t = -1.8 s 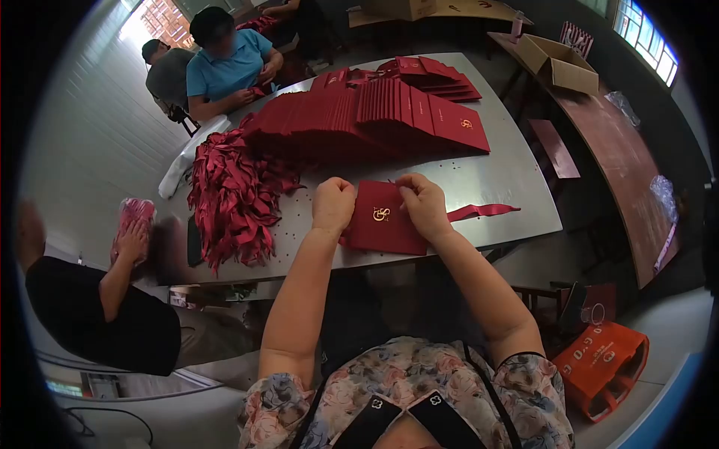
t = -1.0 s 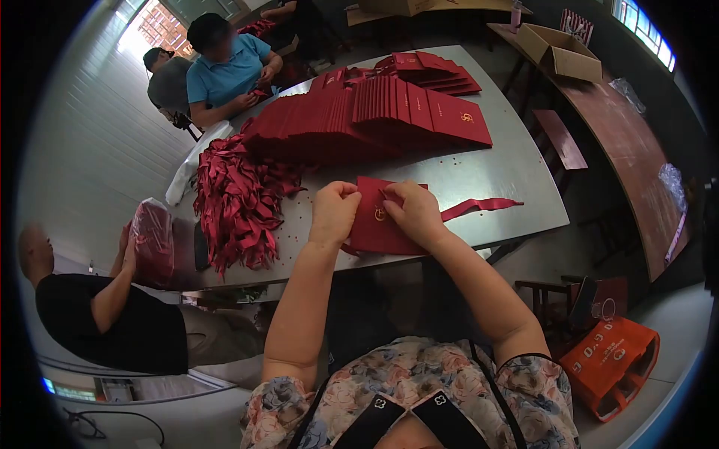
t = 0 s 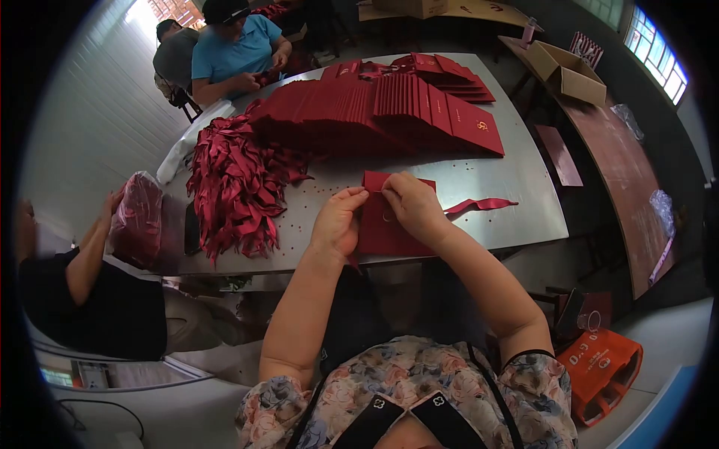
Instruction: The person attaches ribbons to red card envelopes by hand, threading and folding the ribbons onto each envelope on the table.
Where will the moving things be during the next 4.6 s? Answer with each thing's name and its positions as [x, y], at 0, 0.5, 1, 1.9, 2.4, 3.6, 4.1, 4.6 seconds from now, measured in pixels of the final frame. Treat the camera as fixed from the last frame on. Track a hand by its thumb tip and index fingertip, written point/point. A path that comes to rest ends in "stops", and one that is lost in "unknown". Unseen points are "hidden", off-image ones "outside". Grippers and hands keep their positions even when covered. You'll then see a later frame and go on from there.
red envelope with gold logo: [391, 219] [386, 221] [394, 231] [393, 235] [383, 220] [383, 216] [379, 197] [377, 186]
red satin ribbon: [467, 205] [451, 202] [454, 199] [451, 204] [400, 205] [376, 197] [378, 182] [373, 170]
left hand: [365, 192]/[367, 186] [366, 199]/[368, 197] [363, 203]/[369, 196] [358, 218]/[362, 222] [327, 206]/[323, 208] [352, 221]/[350, 224] [348, 213]/[347, 209] [350, 208]/[347, 201]
right hand: [386, 193]/[388, 190] [377, 206]/[377, 199] [376, 203]/[377, 204] [372, 223]/[377, 210] [445, 215]/[435, 194] [396, 215]/[388, 204] [379, 220]/[376, 213] [370, 212]/[372, 206]

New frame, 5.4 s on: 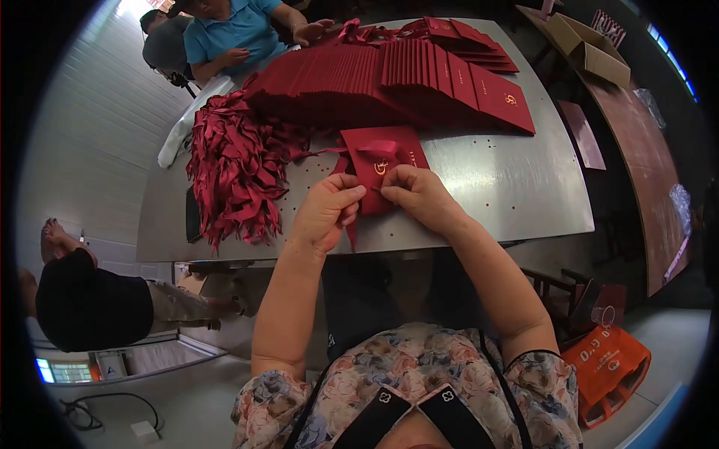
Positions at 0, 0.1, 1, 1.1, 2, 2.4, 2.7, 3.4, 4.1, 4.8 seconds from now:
red envelope with gold logo: [385, 166] [384, 166] [385, 165] [384, 163] [388, 184] [389, 185] [389, 187] [395, 192] [389, 184] [379, 181]
red satin ribbon: [380, 148] [379, 150] [382, 150] [381, 150] [377, 162] [378, 163] [377, 165] [385, 170] [377, 166] [368, 160]
left hand: [360, 186]/[357, 181] [362, 188]/[360, 187] [379, 207]/[374, 192] [377, 204]/[371, 190] [376, 214]/[373, 202] [368, 202]/[373, 197] [365, 198]/[372, 194] [366, 210]/[369, 203] [360, 210]/[357, 206] [359, 214]/[362, 209]
right hand: [385, 193]/[386, 192] [383, 192]/[385, 191] [386, 187]/[391, 186] [388, 187]/[393, 185] [385, 193]/[387, 188] [384, 195]/[386, 187] [384, 194]/[385, 188] [387, 208]/[388, 202] [372, 221]/[372, 213] [371, 200]/[373, 198]

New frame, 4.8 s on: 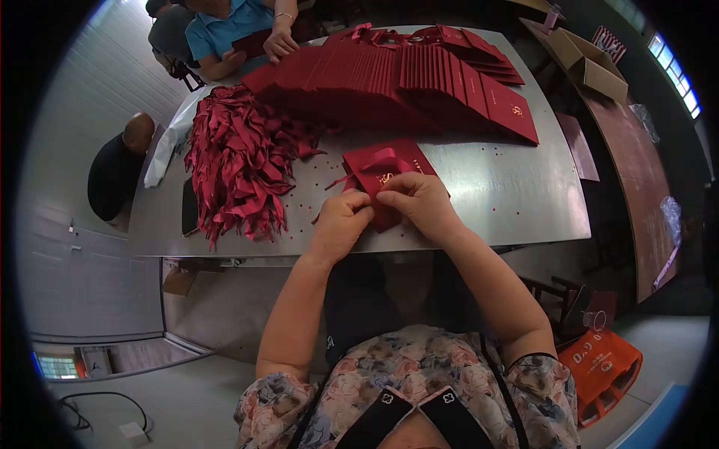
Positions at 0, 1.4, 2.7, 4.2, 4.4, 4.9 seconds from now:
red envelope with gold logo: [392, 181] [378, 190] [386, 191] [384, 194] [382, 195] [388, 188]
red satin ribbon: [382, 159] [366, 171] [371, 184] [359, 193] [345, 203] [354, 200]
left hand: [370, 213]/[373, 208] [350, 220]/[346, 220] [341, 207]/[341, 203] [316, 230]/[310, 231] [303, 242]/[298, 242] [267, 234]/[268, 235]
right hand: [384, 199]/[385, 197] [389, 166]/[388, 154] [387, 184]/[372, 157] [410, 133]/[385, 144] [412, 135]/[388, 144] [394, 251]/[389, 198]

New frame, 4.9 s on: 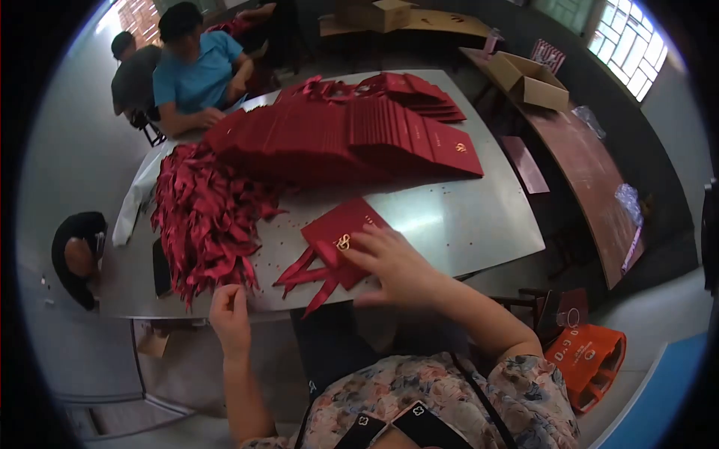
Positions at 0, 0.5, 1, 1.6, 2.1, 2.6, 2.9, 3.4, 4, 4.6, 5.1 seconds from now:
red envelope with gold logo: [347, 241] [445, 256] [461, 15] [408, 85] [410, 82] [410, 82] [395, 80] hidden hidden hidden [431, 57]
red satin ribbon: [318, 256] [434, 275] [448, 23] [376, 85] [374, 84] [374, 84] hidden hidden hidden hidden [391, 47]
left hand: [241, 293]/[243, 294] [257, 272]/[261, 271] [279, 259]/[264, 248] [283, 260]/[267, 252] [281, 259]/[268, 253] [282, 259]/[269, 254] [285, 261]/[271, 258] [285, 263]/[269, 258] [286, 263]/[270, 259] [285, 262]/[269, 260] [282, 262]/[268, 253]
right hand: [361, 297]/[350, 251] [475, 276]/[469, 263] [478, 37]/[476, 24] [408, 95]/[407, 93] [475, 97]/[474, 97] [466, 113]/[468, 102] [409, 96]/[383, 75] [394, 98]/[380, 96] [415, 100]/[406, 74] [435, 90]/[425, 81] [445, 32]/[440, 23]

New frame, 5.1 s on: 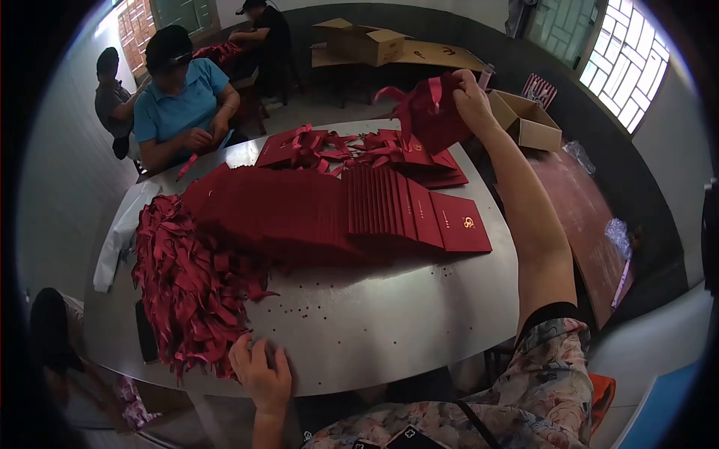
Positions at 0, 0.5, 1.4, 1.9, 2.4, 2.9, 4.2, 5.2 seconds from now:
red envelope with gold logo: [438, 113] [419, 147] [412, 150] [420, 149] stops
red satin ribbon: [398, 103] [386, 141] [380, 148] [380, 148] hidden hidden hidden hidden
red envelope with gold logo: [461, 223] [461, 223] [461, 223] [461, 223] [461, 223] [461, 223] [479, 222] [470, 276]
left hand: [278, 354]/[262, 344] [278, 353]/[264, 342] [283, 353]/[266, 344] [281, 355]/[267, 348] [280, 357]/[267, 352] [281, 356]/[269, 350] [283, 354]/[270, 348] [292, 363]/[274, 352]
right hand: [458, 87]/[453, 75] [401, 126]/[396, 123] [411, 179]/[400, 149] [427, 160]/[420, 124] [420, 224]/[425, 218] [463, 140]/[463, 143] [476, 243]/[480, 201] [518, 291]/[500, 277]

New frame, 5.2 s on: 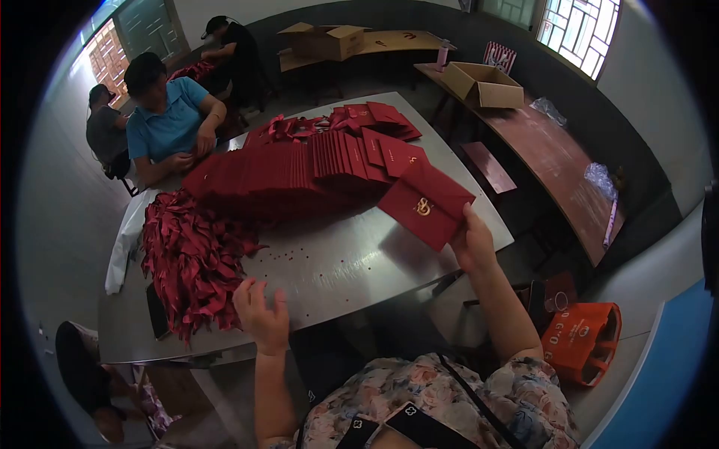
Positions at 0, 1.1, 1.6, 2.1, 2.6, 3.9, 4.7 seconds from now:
red envelope with gold logo: [426, 203] [329, 274] [320, 277] [322, 275] [324, 269] stops
red satin ribbon: hidden [237, 254] [230, 250] [382, 179] [419, 227] [389, 239] [390, 240]
left hand: [279, 293]/[263, 283] [323, 308]/[306, 290] [326, 307]/[304, 291] [324, 307]/[309, 286] [305, 294]/[299, 279] [295, 259]/[298, 256] [293, 261]/[294, 254]
right hand: [468, 202]/[451, 195] [275, 265]/[271, 256] [254, 259]/[252, 257] [443, 111]/[430, 103] [357, 220]/[351, 216] [328, 271]/[322, 266] [326, 267]/[322, 262]

